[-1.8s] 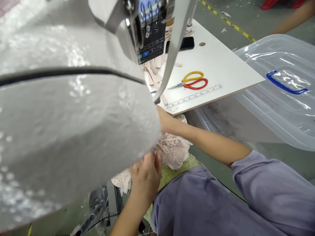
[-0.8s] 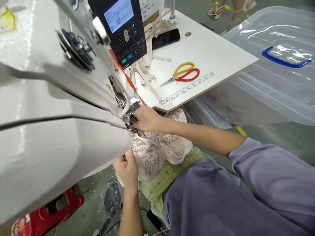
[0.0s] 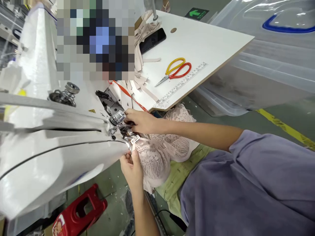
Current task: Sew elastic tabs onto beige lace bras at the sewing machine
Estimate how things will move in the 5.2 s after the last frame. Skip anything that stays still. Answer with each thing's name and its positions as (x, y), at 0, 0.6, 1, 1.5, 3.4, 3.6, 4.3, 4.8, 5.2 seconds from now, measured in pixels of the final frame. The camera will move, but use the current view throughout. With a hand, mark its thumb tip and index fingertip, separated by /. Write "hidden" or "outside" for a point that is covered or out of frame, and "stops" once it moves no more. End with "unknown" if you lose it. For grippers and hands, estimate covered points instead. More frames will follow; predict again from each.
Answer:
beige lace bra: (160, 152) (192, 159) (185, 150) (180, 175) (194, 155) (195, 157) (179, 185) (169, 178) (168, 177)
left hand: (133, 150)/(132, 150) (186, 178)/(184, 180) (139, 167)/(141, 166) (155, 174)/(157, 165) (169, 182)/(168, 185) (168, 180)/(166, 185) (152, 171)/(157, 173) (151, 174)/(153, 171) (152, 170)/(152, 168)
right hand: (131, 127)/(128, 127) (175, 106)/(181, 105) (243, 39)/(241, 49) (175, 166)/(174, 159) (186, 192)/(193, 193) (178, 185)/(184, 187) (162, 179)/(156, 180) (153, 163)/(157, 165) (157, 169)/(160, 174)

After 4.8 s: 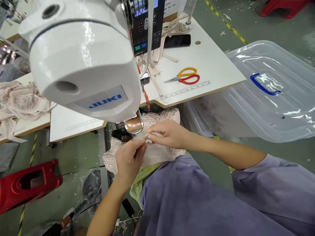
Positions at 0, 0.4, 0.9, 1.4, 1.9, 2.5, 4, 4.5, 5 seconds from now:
beige lace bra: (158, 151) (158, 150) (155, 150) (152, 140) (149, 139) (151, 132) (161, 142) (174, 134) (165, 153)
left hand: (144, 144)/(145, 143) (144, 143)/(145, 141) (141, 138)/(142, 143) (127, 136)/(134, 127) (123, 133)/(133, 126) (128, 131)/(133, 122) (138, 137)/(137, 138) unknown
right hand: (149, 136)/(150, 140) (150, 141)/(151, 147) (145, 135)/(145, 138) (139, 123)/(144, 127) (141, 127)/(137, 118) (139, 114)/(131, 113) (151, 134)/(148, 135) (135, 148)/(135, 141) (142, 151)/(139, 142)

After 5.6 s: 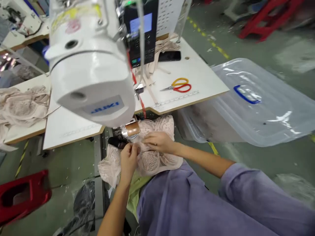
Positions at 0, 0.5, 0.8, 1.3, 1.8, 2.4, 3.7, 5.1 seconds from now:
beige lace bra: (157, 161) (158, 158) (154, 160) (149, 161) (145, 163) (153, 159) (147, 135) (150, 133)
red and yellow scissors: (179, 87) (177, 93) (175, 142) (157, 150) (152, 153) (173, 110) (173, 88) (173, 88)
left hand: (136, 145)/(137, 151) (139, 143)/(141, 146) (135, 144)/(138, 146) (132, 145)/(136, 150) (132, 144)/(134, 150) (126, 147)/(128, 144) (131, 134)/(131, 129) (130, 133)/(131, 129)
right hand: (148, 136)/(144, 137) (179, 96)/(177, 90) (175, 145)/(170, 136) (158, 153)/(152, 147) (152, 157)/(146, 149) (170, 115)/(169, 109) (132, 115)/(132, 114) (134, 113)/(134, 113)

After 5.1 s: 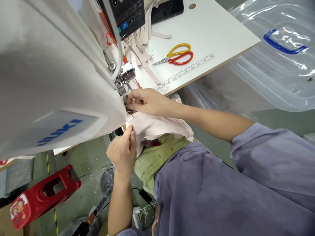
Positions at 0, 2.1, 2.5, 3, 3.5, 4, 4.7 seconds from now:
beige lace bra: (155, 128) (170, 166) (182, 163) (171, 157) (165, 172) (164, 178) (162, 159)
beige elastic strip: (149, 71) (149, 71) (149, 71) (151, 74) (157, 148) (159, 157) (151, 140)
right hand: (130, 107)/(130, 106) (203, 152)/(199, 145) (183, 153)/(177, 151) (157, 83)/(158, 77) (161, 154)/(160, 147) (156, 149)/(157, 150) (150, 151)/(151, 150)

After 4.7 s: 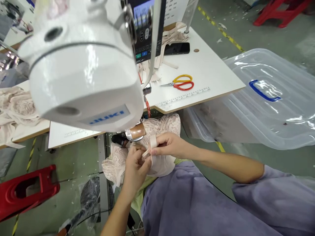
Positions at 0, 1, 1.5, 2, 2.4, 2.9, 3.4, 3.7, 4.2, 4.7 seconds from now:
beige lace bra: (158, 163) (148, 149) (145, 151) (149, 145) (152, 145) (152, 141) (153, 141) (154, 139) (155, 137) (157, 135)
beige elastic strip: (152, 144) (140, 131) hidden hidden hidden hidden hidden hidden hidden hidden
left hand: (151, 154)/(149, 160) (135, 142)/(140, 133) (133, 135)/(138, 131) (134, 134)/(139, 129) (134, 134)/(137, 129) (131, 138)/(135, 132) (133, 139)/(138, 133) (131, 141)/(129, 132) (149, 141)/(142, 128) (146, 139)/(143, 125)

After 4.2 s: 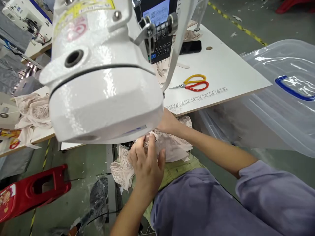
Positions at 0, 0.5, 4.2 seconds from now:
beige lace bra: (167, 146) (169, 144) (170, 153)
right hand: (147, 119)/(146, 119) (146, 117)/(145, 115) (164, 144)/(163, 143)

